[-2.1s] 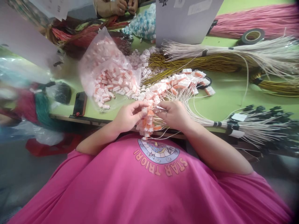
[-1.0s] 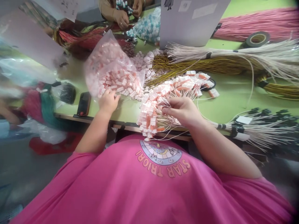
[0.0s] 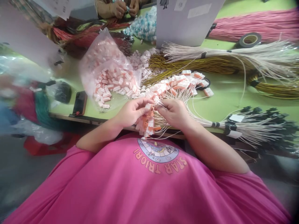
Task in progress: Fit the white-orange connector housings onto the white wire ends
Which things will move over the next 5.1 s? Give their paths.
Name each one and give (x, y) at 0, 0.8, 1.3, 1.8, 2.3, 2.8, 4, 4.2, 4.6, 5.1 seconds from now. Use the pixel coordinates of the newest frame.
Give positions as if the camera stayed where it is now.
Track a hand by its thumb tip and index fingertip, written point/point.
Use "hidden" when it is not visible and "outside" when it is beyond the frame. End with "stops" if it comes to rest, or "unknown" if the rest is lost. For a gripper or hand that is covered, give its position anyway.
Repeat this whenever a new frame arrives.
white-orange connector housing: hidden hidden hidden hidden hidden (145, 107) (149, 112) (148, 109) (150, 111) hidden
left hand: (149, 108)/(153, 103) (152, 110)/(156, 105) (152, 111)/(155, 106) (144, 112)/(148, 108) (113, 93)/(112, 95) (148, 111)/(149, 103) (152, 114)/(153, 109) (152, 112)/(153, 107) (152, 115)/(155, 111) (136, 102)/(138, 97)
right hand: (157, 107)/(164, 114) (157, 108)/(164, 114) (155, 108)/(156, 114) (155, 110)/(157, 115) (158, 109)/(159, 108) (156, 111)/(158, 112) (155, 111)/(162, 114) (154, 109)/(161, 114) (155, 111)/(161, 116) (157, 106)/(159, 111)

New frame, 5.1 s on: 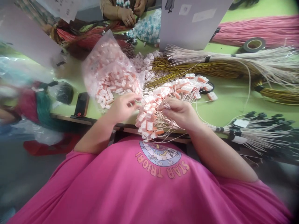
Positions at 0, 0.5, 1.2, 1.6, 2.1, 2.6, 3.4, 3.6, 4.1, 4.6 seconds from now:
left hand: (140, 105)/(142, 101) (122, 92)/(125, 88) (156, 114)/(156, 109) (155, 116)/(158, 111) (155, 118)/(158, 116) (115, 102)/(114, 97) (152, 112)/(153, 103) (154, 113)/(154, 108) stops
right hand: (161, 111)/(163, 115) (163, 112)/(164, 114) (160, 110)/(168, 116) (159, 112)/(167, 117) (160, 115)/(170, 120) (163, 109)/(162, 111) (164, 112)/(161, 115) (162, 111)/(162, 116) stops

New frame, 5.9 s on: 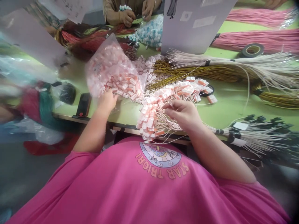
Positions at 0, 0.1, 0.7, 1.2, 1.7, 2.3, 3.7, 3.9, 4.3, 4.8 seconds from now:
white-orange connector housing: hidden hidden (150, 111) (155, 112) (156, 113) hidden hidden hidden hidden hidden
left hand: (120, 95)/(118, 92) (118, 96)/(116, 92) (152, 112)/(153, 107) (156, 115)/(158, 110) (158, 115)/(160, 112) (122, 95)/(122, 90) (154, 115)/(157, 108) (154, 114)/(157, 107) (155, 116)/(158, 110) (154, 117)/(159, 113)
right hand: (165, 110)/(163, 109) (163, 115)/(163, 112) (163, 113)/(164, 115) (162, 113)/(169, 118) (162, 113)/(164, 118) (163, 111)/(161, 109) (163, 113)/(170, 119) (162, 114)/(169, 120) (161, 114)/(165, 119) (159, 114)/(163, 120)

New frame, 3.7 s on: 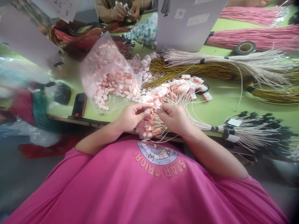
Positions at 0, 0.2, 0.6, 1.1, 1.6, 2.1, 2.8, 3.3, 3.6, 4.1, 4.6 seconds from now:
white-orange connector housing: hidden hidden hidden hidden hidden hidden hidden hidden hidden (144, 109) (150, 112)
left hand: (150, 114)/(153, 106) (150, 113)/(153, 106) (151, 115)/(154, 109) (150, 116)/(154, 112) (153, 116)/(156, 113) (150, 117)/(154, 114) (150, 117)/(153, 114) (130, 97)/(130, 92) (130, 97)/(132, 93) (146, 112)/(146, 106) (149, 113)/(150, 109)
right hand: (159, 112)/(165, 118) (158, 113)/(165, 118) (157, 113)/(161, 118) (155, 113)/(159, 119) (154, 113)/(161, 119) (156, 116)/(159, 121) (154, 115)/(157, 120) (161, 107)/(159, 109) (158, 111)/(159, 111) (159, 112)/(157, 116) (158, 113)/(155, 117)

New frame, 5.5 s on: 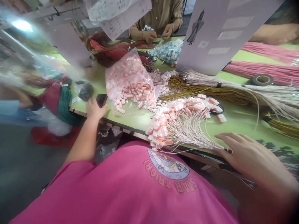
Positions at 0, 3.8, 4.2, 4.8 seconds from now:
white wire bundle with white-orange connectors: (196, 132) hidden hidden (82, 92)
small clear bag of black parts: (84, 90) (164, 60) stops
black phone with red mark: (100, 101) (106, 109) stops
left hand: (107, 105)/(97, 98) (166, 69)/(166, 59) (163, 104)/(165, 98) (185, 126)/(202, 106)
right hand: (213, 147)/(210, 138) outside outside unknown

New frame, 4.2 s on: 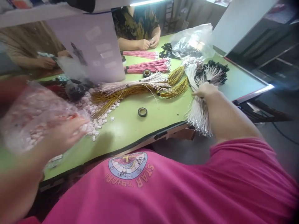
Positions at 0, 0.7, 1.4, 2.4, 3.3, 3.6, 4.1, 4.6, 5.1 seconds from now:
white wire bundle with black ends: (202, 92) (223, 63) (147, 131) (143, 134) (138, 136) (135, 136) (129, 137) (127, 138) (130, 137)
left hand: (85, 131)/(89, 122) (107, 139)/(99, 123) (119, 139)/(120, 134) (77, 133)/(68, 127) (104, 150)/(107, 145) (81, 145)/(84, 139) (79, 138)/(81, 134) (93, 136)/(93, 132) (95, 139)/(96, 136)
right hand: (194, 87)/(204, 90) (223, 65)/(216, 72) (144, 133)/(142, 129) (116, 148)/(114, 139) unknown

